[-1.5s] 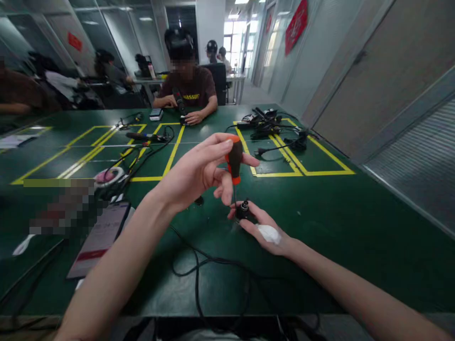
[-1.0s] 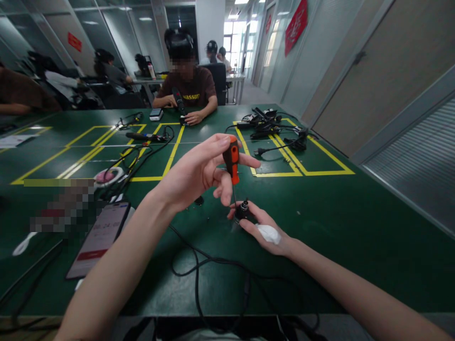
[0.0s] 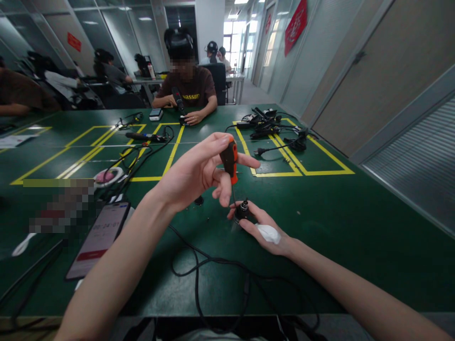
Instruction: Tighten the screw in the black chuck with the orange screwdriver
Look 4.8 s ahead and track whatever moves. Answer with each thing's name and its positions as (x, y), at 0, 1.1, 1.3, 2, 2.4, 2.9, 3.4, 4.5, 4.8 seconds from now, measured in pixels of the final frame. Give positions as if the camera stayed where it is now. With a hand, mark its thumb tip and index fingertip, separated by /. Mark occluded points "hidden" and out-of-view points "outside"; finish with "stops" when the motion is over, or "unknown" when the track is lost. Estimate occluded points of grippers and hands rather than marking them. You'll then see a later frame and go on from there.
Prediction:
orange and black screwdriver: (231, 167) (237, 171) (239, 164) (240, 168) (232, 169) (233, 166) (231, 166) (231, 164) (240, 163)
left hand: (232, 136)/(236, 149) (250, 160)/(238, 150) (249, 170)/(257, 150) (268, 185)/(239, 171) (260, 178)/(230, 184) (257, 178)/(242, 183) (257, 172)/(231, 187) (246, 174)/(239, 112) (251, 173)/(252, 119)

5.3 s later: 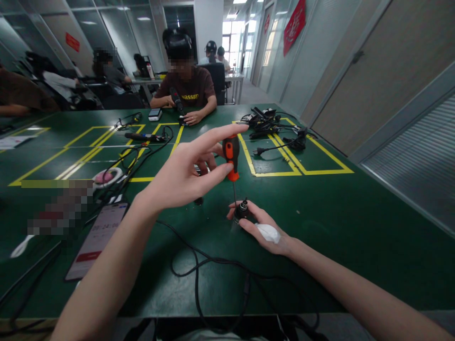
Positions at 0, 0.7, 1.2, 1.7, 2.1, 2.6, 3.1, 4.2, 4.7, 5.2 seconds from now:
orange and black screwdriver: (232, 163) (231, 161) (225, 164) (232, 164) (231, 163) (231, 164) (238, 165) (241, 165) (246, 164) (246, 170)
left hand: (230, 168)/(245, 129) (245, 170)/(232, 147) (247, 171)/(238, 150) (243, 174)/(258, 136) (234, 173)/(257, 137) (246, 174)/(247, 144) (246, 176)/(257, 136) (253, 178)/(259, 140) (243, 183)/(266, 125) (248, 187)/(268, 134)

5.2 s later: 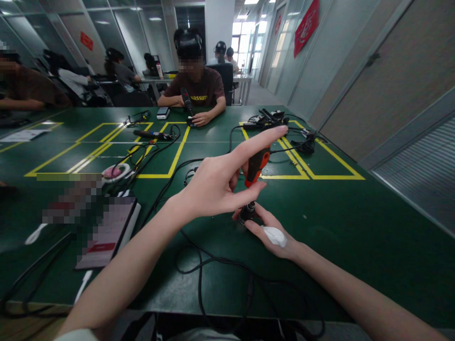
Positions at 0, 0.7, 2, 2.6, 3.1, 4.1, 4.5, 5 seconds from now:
left hand: (257, 188)/(281, 135) (254, 182)/(280, 133) (253, 183)/(276, 133) (254, 183)/(279, 132) (253, 183)/(280, 132) (263, 190)/(286, 129) (264, 185)/(294, 130) (255, 177)/(292, 132)

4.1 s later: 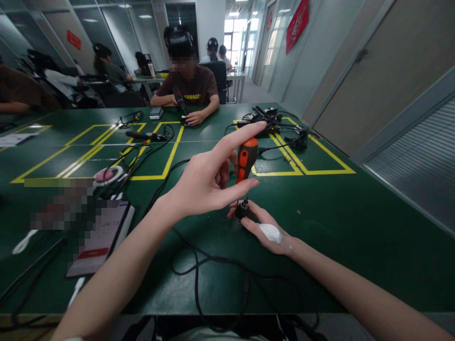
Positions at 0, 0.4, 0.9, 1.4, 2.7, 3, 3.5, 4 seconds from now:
left hand: (254, 188)/(273, 126) (255, 183)/(281, 127) (247, 175)/(280, 129) (246, 176)/(276, 135) (258, 187)/(266, 141) (250, 177)/(268, 132) (249, 176)/(276, 138) (247, 175)/(276, 135)

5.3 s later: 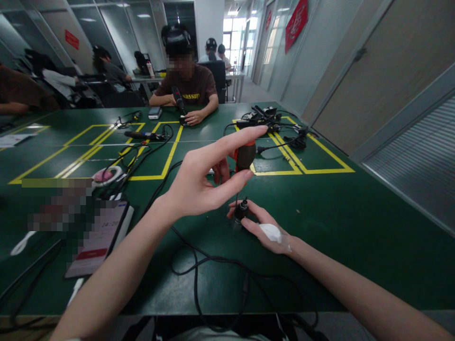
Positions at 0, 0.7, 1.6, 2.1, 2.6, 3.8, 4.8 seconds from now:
left hand: (250, 176)/(276, 132) (250, 176)/(273, 132) (248, 173)/(270, 138) (246, 170)/(270, 129) (243, 170)/(265, 132) (255, 174)/(252, 143) (242, 168)/(268, 130)

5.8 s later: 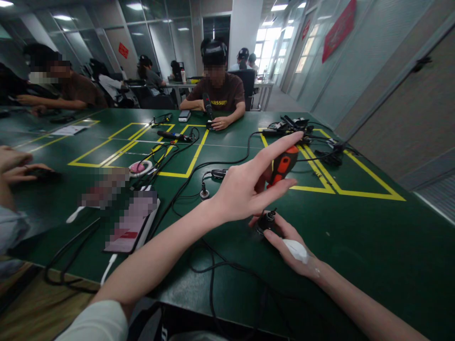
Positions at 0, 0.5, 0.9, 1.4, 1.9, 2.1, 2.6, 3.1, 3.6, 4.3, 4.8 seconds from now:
orange and black screwdriver: (282, 170) (278, 170) (271, 174) (273, 176) (283, 177) (284, 176) (284, 175) (283, 175) (285, 175) (290, 175) (288, 172)
left hand: (295, 188)/(302, 138) (285, 190)/(288, 137) (284, 190)/(282, 138) (278, 193)/(284, 142) (269, 202)/(297, 142) (270, 199)/(300, 140) (271, 199)/(303, 141) (271, 197)/(299, 140) (273, 199)/(302, 142) (272, 193)/(299, 141) (284, 187)/(306, 146)

